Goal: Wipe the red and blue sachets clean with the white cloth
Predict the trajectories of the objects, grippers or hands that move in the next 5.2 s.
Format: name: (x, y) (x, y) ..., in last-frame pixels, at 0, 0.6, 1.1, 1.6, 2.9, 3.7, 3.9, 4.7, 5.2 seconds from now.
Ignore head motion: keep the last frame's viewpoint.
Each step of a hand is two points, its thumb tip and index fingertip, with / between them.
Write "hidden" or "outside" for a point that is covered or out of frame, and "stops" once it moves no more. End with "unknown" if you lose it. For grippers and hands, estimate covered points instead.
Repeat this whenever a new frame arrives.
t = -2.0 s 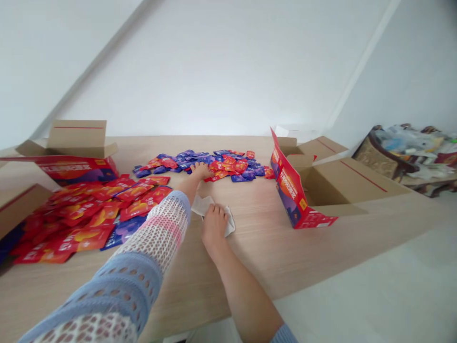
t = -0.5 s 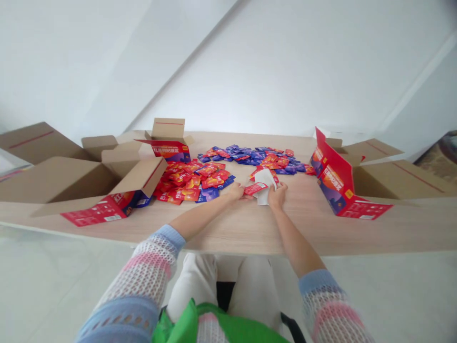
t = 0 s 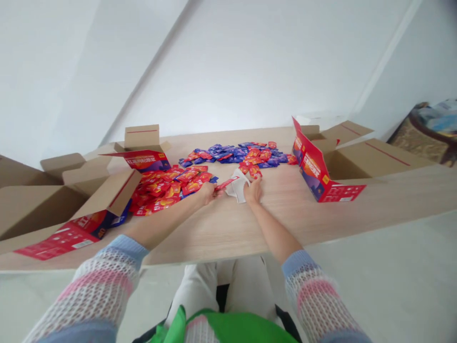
white cloth: (238, 185) (235, 191) (231, 194) (242, 183) (226, 189) (226, 194) (235, 190) (221, 193) (240, 187)
red sachet: (224, 185) (158, 153) (156, 134) (222, 182) (223, 200) (220, 203) (222, 199) (215, 204) (223, 199)
left hand: (219, 186)/(223, 189) (136, 148)/(137, 140) (138, 142)/(138, 135) (211, 182)/(211, 177) (217, 198)/(217, 192) (218, 199)/(222, 199) stops
right hand: (249, 185)/(257, 177) (244, 188)/(257, 180) (241, 188)/(254, 180) (254, 182)/(263, 177) (230, 191)/(231, 184) (226, 198)/(225, 193) (233, 194)/(234, 191) (222, 202)/(220, 195) (239, 191)/(236, 187)

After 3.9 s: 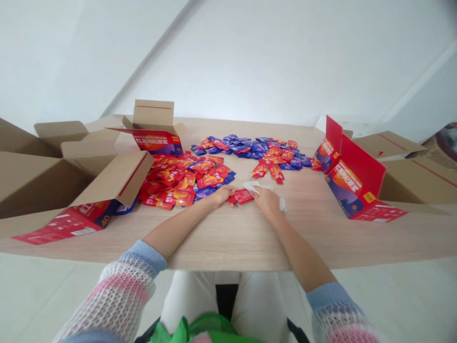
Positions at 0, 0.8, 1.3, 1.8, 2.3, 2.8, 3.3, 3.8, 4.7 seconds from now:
white cloth: (256, 188) (243, 190) (262, 185) (245, 192) (258, 185) (266, 185) (245, 189) (264, 186) (250, 191)
red sachet: (241, 196) (233, 200) (242, 196) (232, 197) (241, 195) (242, 194) (234, 198) (241, 195) (234, 195)
right hand: (254, 192)/(253, 189) (243, 201)/(240, 191) (261, 190)/(256, 184) (253, 196)/(243, 191) (260, 193)/(254, 186) (266, 191)/(261, 184) (250, 196)/(241, 191) (264, 192)/(256, 188) (253, 197)/(245, 194)

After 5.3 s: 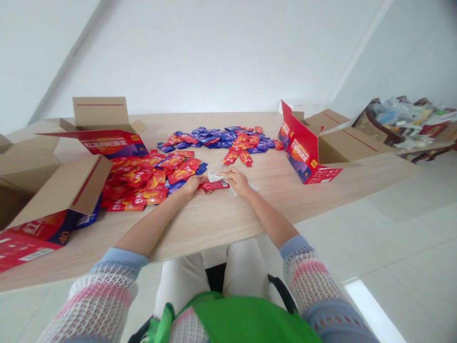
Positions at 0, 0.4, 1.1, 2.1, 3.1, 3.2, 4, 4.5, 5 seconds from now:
white cloth: (220, 177) (221, 177) (215, 178) (213, 180) (215, 179) (215, 178) (251, 195) (235, 174) (208, 188)
red sachet: (214, 186) (209, 187) (208, 187) (204, 186) (210, 189) (211, 188) (213, 190) (209, 188) (200, 193)
left hand: (206, 182)/(213, 179) (207, 183)/(214, 182) (208, 182)/(213, 179) (207, 181)/(213, 180) (209, 184)/(214, 180) (209, 184)/(214, 181) (208, 191)/(194, 177) (200, 190)/(188, 179) (195, 187)/(191, 179)
right hand: (226, 178)/(219, 173) (227, 182)/(219, 179) (225, 181)/(215, 177) (219, 184)/(212, 182) (218, 186)/(213, 181) (219, 185)/(214, 179) (230, 186)/(226, 186) (238, 172)/(232, 166) (205, 194)/(197, 187)

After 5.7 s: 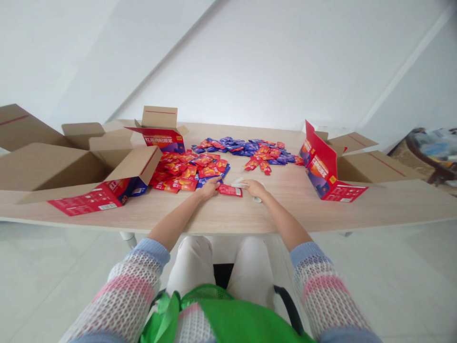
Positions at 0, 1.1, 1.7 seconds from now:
white cloth: (242, 184) (251, 184) (257, 177)
right hand: (243, 187)/(239, 183) (240, 185)/(237, 179) (254, 177)/(257, 173)

